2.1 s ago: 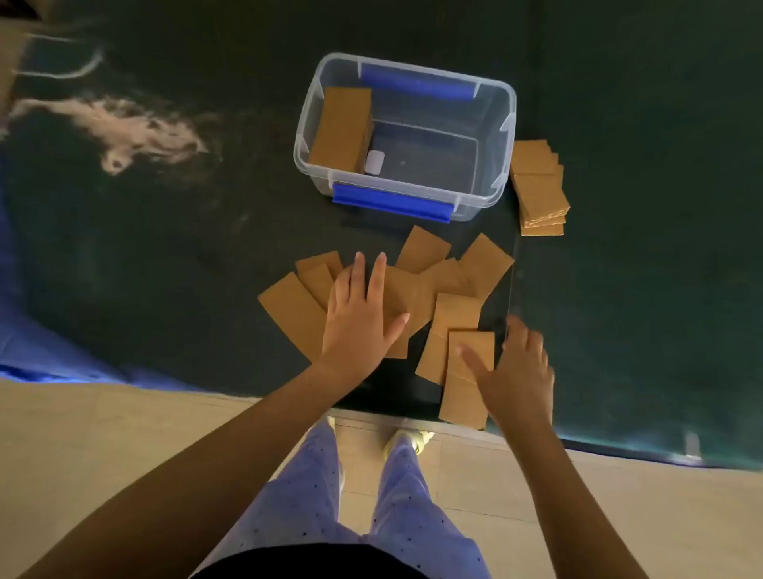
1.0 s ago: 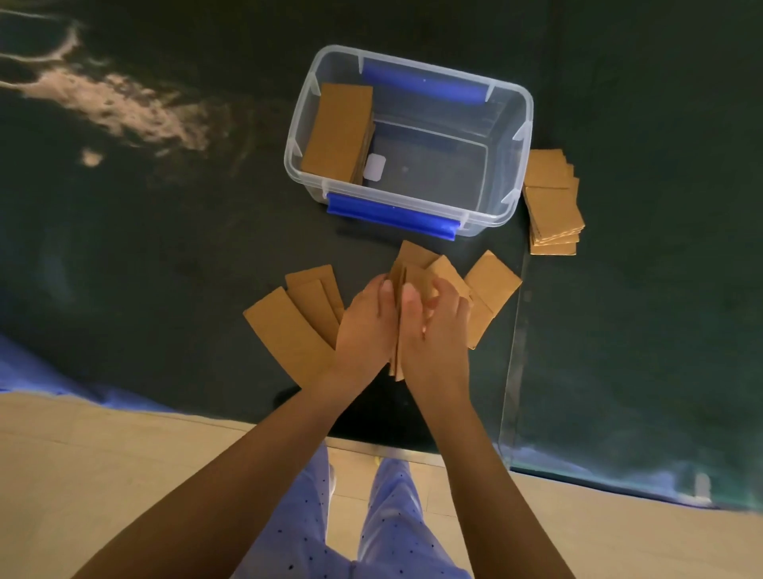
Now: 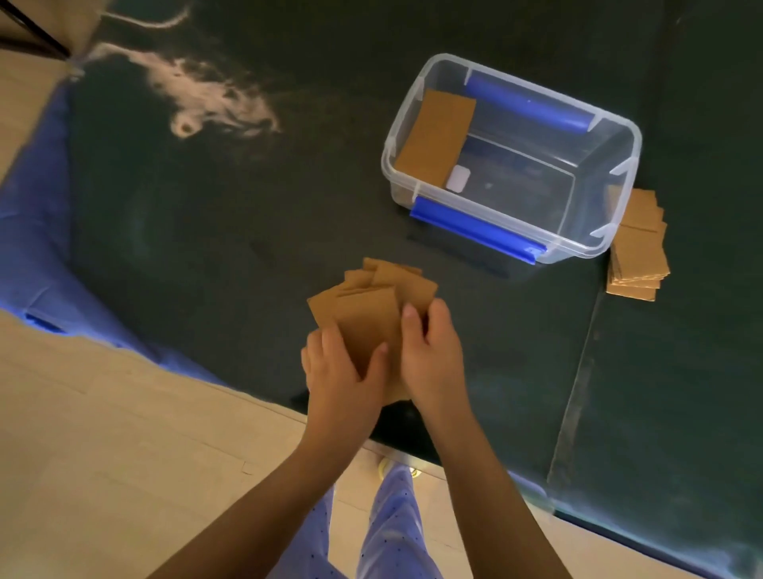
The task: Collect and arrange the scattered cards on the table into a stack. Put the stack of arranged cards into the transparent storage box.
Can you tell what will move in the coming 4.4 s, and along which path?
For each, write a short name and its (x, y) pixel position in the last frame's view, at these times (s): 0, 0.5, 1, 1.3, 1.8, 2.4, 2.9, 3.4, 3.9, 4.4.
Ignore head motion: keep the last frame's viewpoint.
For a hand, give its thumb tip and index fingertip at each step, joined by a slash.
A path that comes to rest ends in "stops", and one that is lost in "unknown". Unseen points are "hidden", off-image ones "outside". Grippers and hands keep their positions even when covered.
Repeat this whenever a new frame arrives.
brown cardboard cards: (373, 325) (359, 320) (360, 316) (371, 318) (581, 321) (683, 209) (662, 213) (666, 250) (615, 338) (513, 285)
small pile of brown cardboard cards: (638, 245) (638, 245) (638, 245) (638, 245) (638, 245) (638, 245) (645, 292) (636, 321) hidden hidden
left hand: (379, 340)/(342, 316) (353, 330)/(309, 299) (348, 322)/(330, 302) (358, 319)/(338, 292) (561, 330)/(551, 275) (685, 227)/(646, 195) (676, 217)/(622, 189) (680, 252)/(626, 230) (622, 350)/(590, 305) (491, 311)/(481, 236)
right hand: (405, 304)/(400, 319) (390, 296)/(415, 277) (355, 323)/(396, 297) (366, 326)/(392, 295) (576, 349)/(605, 321) (683, 235)/(669, 232) (668, 227)/(660, 217) (671, 260)/(663, 253) (612, 359)/(619, 328) (490, 320)/(513, 274)

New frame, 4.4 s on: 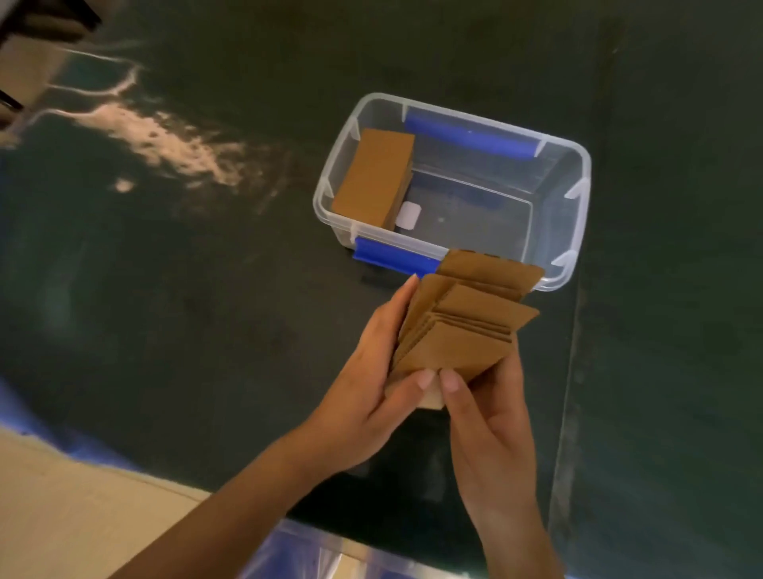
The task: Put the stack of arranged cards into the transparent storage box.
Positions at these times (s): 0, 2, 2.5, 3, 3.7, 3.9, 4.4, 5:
brown cardboard cards: (459, 328) (417, 335) (426, 322) (426, 342) (410, 338) (413, 339) (420, 342) (484, 319)
left hand: (435, 363)/(415, 274) (433, 376)/(395, 302) (439, 364)/(420, 301) (418, 393)/(417, 287) (402, 385)/(377, 289) (398, 377)/(387, 311) (395, 385)/(401, 301) (470, 374)/(477, 281)

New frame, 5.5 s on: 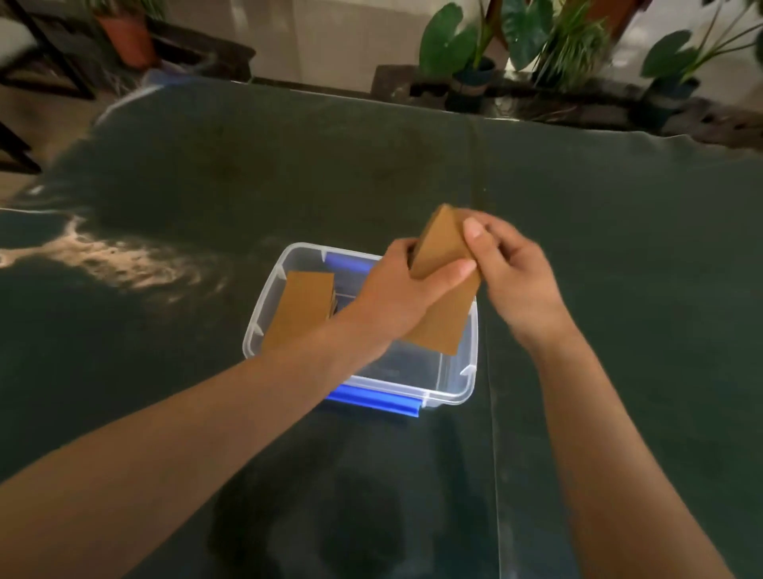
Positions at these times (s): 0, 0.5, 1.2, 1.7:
brown cardboard cards: (444, 281) (432, 343) stops
left hand: (472, 258)/(433, 242) (451, 315)/(412, 323) (452, 329)/(418, 312) (442, 355)/(425, 327)
right hand: (464, 224)/(446, 212) (474, 316)/(476, 302) (465, 327)/(468, 306) (466, 324)/(470, 306)

